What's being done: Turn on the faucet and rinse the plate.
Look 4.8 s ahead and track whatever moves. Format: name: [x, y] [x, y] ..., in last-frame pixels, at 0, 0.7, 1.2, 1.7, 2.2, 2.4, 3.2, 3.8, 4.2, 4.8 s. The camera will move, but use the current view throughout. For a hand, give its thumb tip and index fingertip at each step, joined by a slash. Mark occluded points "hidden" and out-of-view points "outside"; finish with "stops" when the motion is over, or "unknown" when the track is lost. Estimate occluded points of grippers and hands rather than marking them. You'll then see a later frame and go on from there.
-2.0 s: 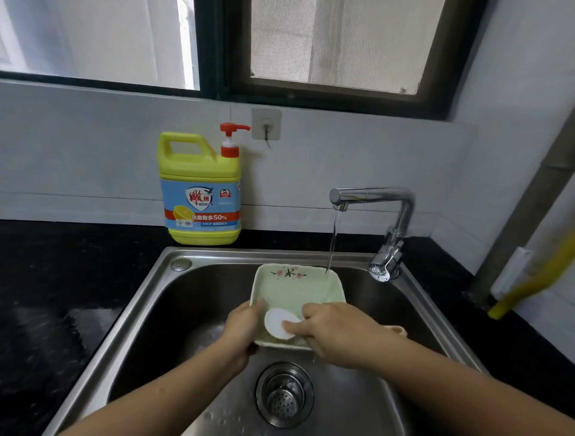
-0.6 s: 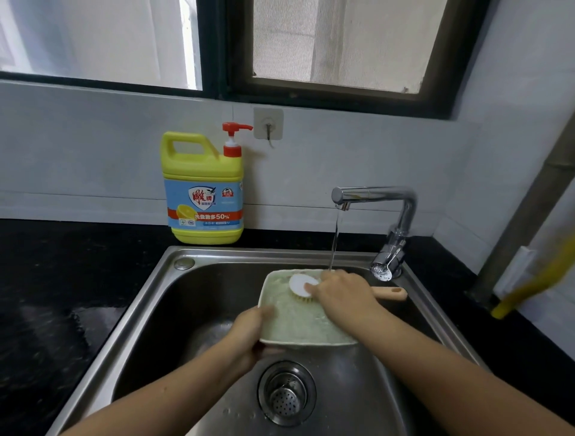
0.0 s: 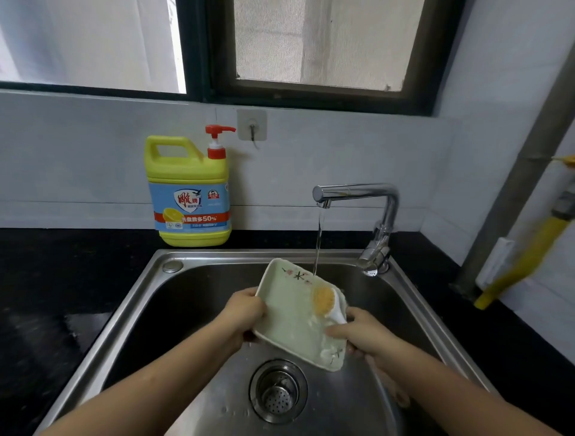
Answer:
pale green square plate with flower pattern: [299, 314] [284, 264] [306, 276] [281, 293] [277, 294] [290, 299] [320, 312] [292, 291] [285, 278] [280, 295]
dish brush with wooden handle: [358, 342] [342, 283] [360, 289] [340, 304] [347, 298] [341, 297] [341, 280] [360, 306] [374, 305] [369, 336]
left hand: [261, 313]/[279, 294] [316, 299]/[324, 300] [266, 282]/[272, 282] [240, 315]/[247, 311] [238, 310]/[247, 296] [261, 300]/[265, 300] [288, 296]/[296, 307] [254, 301]/[270, 275] [253, 277]/[260, 240] [242, 317]/[251, 321]
right hand: [327, 331]/[330, 320] [326, 271]/[324, 280] [340, 284]/[335, 276] [311, 311]/[311, 297] [318, 296]/[298, 282] [312, 306]/[290, 303] [310, 281]/[300, 271] [328, 301]/[311, 285] [350, 291]/[336, 275] [329, 280]/[329, 307]

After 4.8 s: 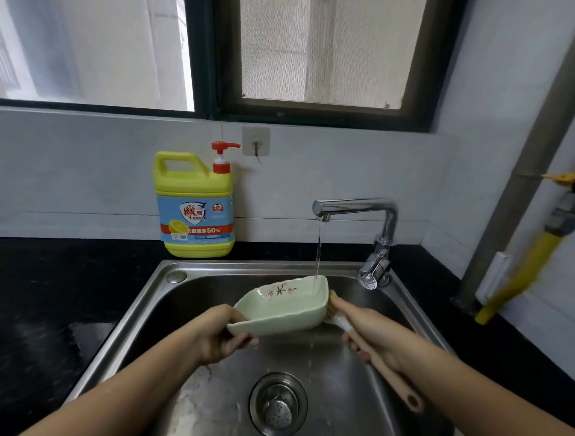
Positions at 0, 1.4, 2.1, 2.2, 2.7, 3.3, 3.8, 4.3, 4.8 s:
pale green square plate with flower pattern: [280, 307] [312, 310] [292, 294] [295, 294] [307, 287] [319, 290] [311, 294] [280, 275] [294, 291]
dish brush with wooden handle: [368, 349] [373, 361] [335, 282] [331, 273] [335, 285] [349, 291] [343, 292] [332, 273] [315, 264]
left hand: [243, 328]/[252, 332] [273, 327]/[285, 311] [267, 287]/[269, 296] [264, 271]/[272, 290] [310, 267]/[305, 269] [322, 276]/[311, 258] [317, 291]/[308, 262] [274, 266]/[255, 252] [283, 254]/[285, 257]
right hand: [329, 293]/[328, 319] [338, 338]/[338, 340] [327, 291]/[324, 281] [328, 296]/[330, 275] [343, 331]/[342, 274] [327, 323]/[352, 274] [318, 340]/[348, 281] [312, 302]/[326, 260] [317, 286]/[321, 259]

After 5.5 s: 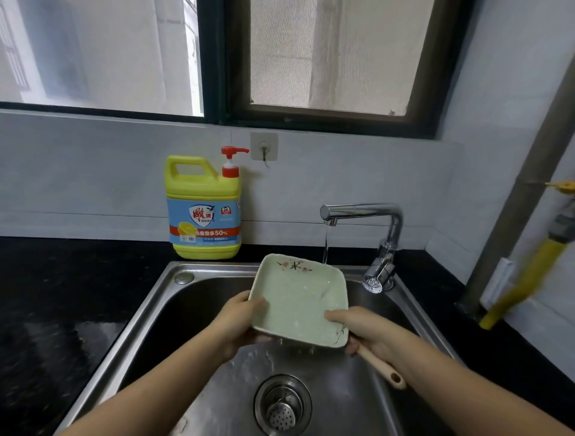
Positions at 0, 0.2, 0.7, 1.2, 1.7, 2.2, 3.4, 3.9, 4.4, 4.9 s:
pale green square plate with flower pattern: [299, 300] [300, 303] [290, 300] [290, 304] [287, 299] [290, 310] [266, 307] [258, 310] [237, 297] [199, 285]
dish brush with wooden handle: [364, 352] [377, 346] [372, 278] [372, 258] [373, 315] [358, 344] [318, 283] [303, 280] [320, 289] [273, 308]
left hand: [266, 304]/[270, 297] [266, 307]/[275, 302] [255, 307]/[262, 302] [252, 307]/[262, 305] [251, 314]/[259, 301] [257, 335]/[263, 324] [224, 309]/[229, 289] [218, 298]/[235, 265] [206, 293]/[207, 263] [156, 263]/[165, 268]
right hand: [324, 316]/[323, 325] [329, 294]/[334, 328] [358, 271]/[359, 273] [360, 248]/[364, 260] [337, 280]/[342, 291] [328, 323]/[327, 320] [311, 303]/[299, 271] [296, 295]/[285, 266] [279, 296]/[304, 268] [250, 279]/[259, 279]

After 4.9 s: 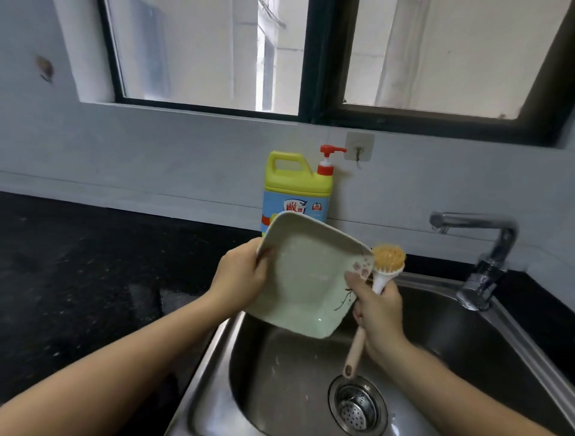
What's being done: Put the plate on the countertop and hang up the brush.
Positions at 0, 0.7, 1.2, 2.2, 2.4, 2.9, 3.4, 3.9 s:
pale green square plate with flower pattern: [307, 274] [209, 260] [198, 270] stops
dish brush with wooden handle: [370, 307] [271, 264] [261, 275] [361, 275] [362, 269] [363, 256] [357, 207] [350, 204]
left hand: [267, 249]/[273, 254] [183, 246]/[182, 248] [161, 266]/[170, 265] [333, 328]/[332, 285] [346, 319]/[344, 296] [357, 294]/[367, 285] [345, 254]/[344, 239] [342, 247]/[335, 236]
right hand: [348, 276]/[356, 277] [257, 250]/[264, 245] [242, 260]/[251, 252] [353, 293]/[351, 294] [358, 267]/[357, 277] [347, 231]/[362, 218] [349, 186]/[362, 183] [344, 188]/[353, 188]

